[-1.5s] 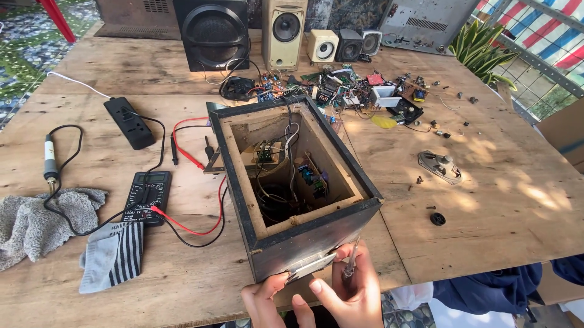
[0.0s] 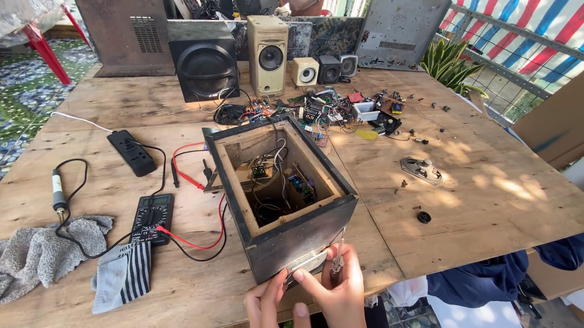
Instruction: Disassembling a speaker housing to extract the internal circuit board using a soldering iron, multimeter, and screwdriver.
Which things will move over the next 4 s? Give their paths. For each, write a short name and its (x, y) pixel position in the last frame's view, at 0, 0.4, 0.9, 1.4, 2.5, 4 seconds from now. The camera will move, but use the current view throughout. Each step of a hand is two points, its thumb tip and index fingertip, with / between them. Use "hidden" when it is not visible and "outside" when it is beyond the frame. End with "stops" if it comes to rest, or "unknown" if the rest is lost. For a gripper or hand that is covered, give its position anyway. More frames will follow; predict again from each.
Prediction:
black wooden speaker housing: (278, 199) (288, 199) (286, 198) (287, 196) (292, 199) (289, 204)
small clear-handled screwdriver: (338, 261) (342, 260) (341, 259) (342, 257) (350, 266) (342, 264)
left hand: (296, 301)/(283, 271) (295, 295)/(292, 276) (291, 302)/(292, 274) (293, 303)/(292, 274) (310, 296)/(286, 274) (300, 303)/(293, 290)
right hand: (299, 274)/(330, 259) (317, 265)/(331, 259) (325, 275)/(331, 258) (328, 276)/(330, 256) (334, 268)/(332, 253) (305, 284)/(335, 266)

